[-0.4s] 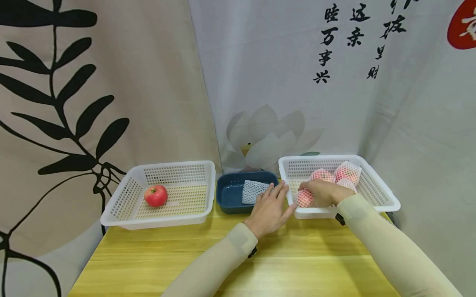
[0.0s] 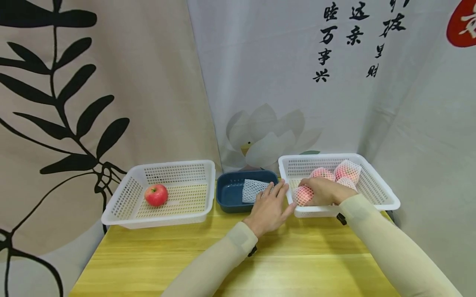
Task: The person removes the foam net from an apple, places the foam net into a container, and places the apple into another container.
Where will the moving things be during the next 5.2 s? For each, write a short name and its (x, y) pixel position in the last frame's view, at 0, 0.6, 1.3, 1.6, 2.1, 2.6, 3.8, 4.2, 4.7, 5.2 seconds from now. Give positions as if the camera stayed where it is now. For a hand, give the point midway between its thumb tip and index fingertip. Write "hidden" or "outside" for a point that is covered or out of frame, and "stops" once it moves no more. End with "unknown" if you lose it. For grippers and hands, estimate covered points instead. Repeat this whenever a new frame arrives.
red apple: (305, 195) (304, 189) (303, 183) (303, 180) (301, 178) (295, 183) (278, 202) (272, 211) (265, 224) (263, 231)
white foam net: (303, 195) (302, 189) (301, 183) (301, 180) (299, 179) (292, 183) (275, 202) (269, 212) (263, 225) (261, 231)
left hand: (286, 193) (287, 193) (283, 193) (279, 193) (270, 194) (262, 195) (243, 206) (239, 211) (237, 218) (239, 223)
right hand: (296, 197) (295, 190) (294, 182) (293, 180) (291, 177) (284, 182) (268, 199) (262, 209) (256, 222) (253, 225)

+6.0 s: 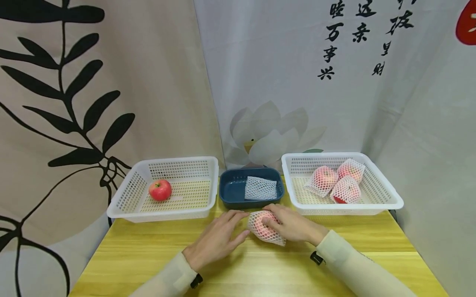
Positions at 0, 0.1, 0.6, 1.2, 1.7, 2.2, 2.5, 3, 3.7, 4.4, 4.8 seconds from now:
red apple: (266, 225) (266, 224) (266, 220) (267, 220) (265, 219) (263, 219) (263, 221) (260, 221) (253, 217) stops
white foam net: (266, 227) (266, 226) (264, 220) (264, 220) (263, 219) (263, 220) (263, 222) (263, 222) (258, 219) (256, 217) (256, 215)
left hand: (244, 222) (244, 222) (245, 218) (245, 214) (244, 216) (248, 215) (251, 218) (254, 221) (247, 218) (244, 219) (244, 216)
right hand: (258, 214) (259, 211) (257, 218) (260, 219) (259, 219) (258, 219) (258, 218) (257, 216) (264, 215) (265, 211) (267, 209)

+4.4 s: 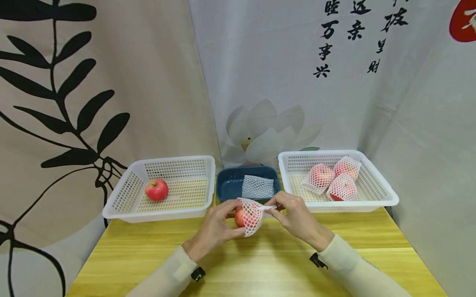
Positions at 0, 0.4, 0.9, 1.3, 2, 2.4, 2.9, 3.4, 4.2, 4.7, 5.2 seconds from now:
red apple: (247, 216) (247, 215) (246, 213) (244, 213) (237, 209) stops
white foam net: (253, 216) (253, 214) (255, 213) (256, 212) (260, 212) (265, 201) (260, 184) (254, 177) (250, 188) (253, 188) (255, 189)
left hand: (241, 218) (241, 216) (242, 213) (243, 213) (238, 208) stops
right hand: (262, 210) (264, 208) (262, 209) (255, 210) (261, 209) (269, 197) (266, 179) (259, 174) (248, 196) (247, 199) (247, 194)

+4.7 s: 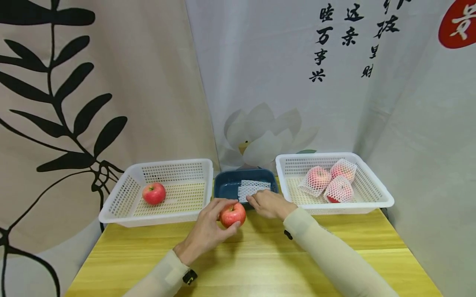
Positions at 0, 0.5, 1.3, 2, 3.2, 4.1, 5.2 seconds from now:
red apple: (233, 214) (232, 213) (226, 210) (218, 204) (186, 182) (186, 177) (191, 180)
left hand: (234, 212) (234, 210) (228, 206) (218, 200) (185, 178) (185, 171) (192, 180)
right hand: (245, 201) (245, 197) (253, 198) (270, 200) (289, 197) (298, 193) (306, 187)

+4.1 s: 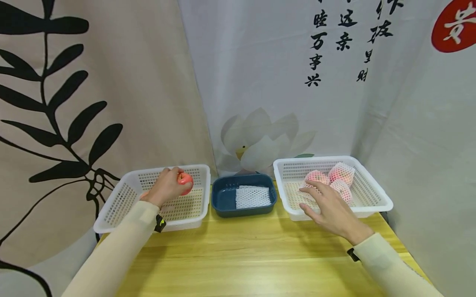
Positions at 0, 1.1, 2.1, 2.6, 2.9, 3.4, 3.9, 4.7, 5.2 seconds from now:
left hand: (182, 177) (189, 186) (187, 176) (198, 181) (211, 188) (233, 198) (254, 204) (274, 203) (283, 201)
right hand: (296, 197) (304, 191) (307, 187) (311, 183) (309, 181) (307, 179) stops

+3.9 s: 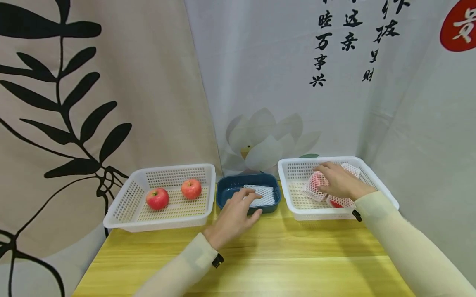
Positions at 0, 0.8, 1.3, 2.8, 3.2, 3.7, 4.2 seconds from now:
left hand: (258, 203) (278, 203) (287, 201) (290, 197) unknown

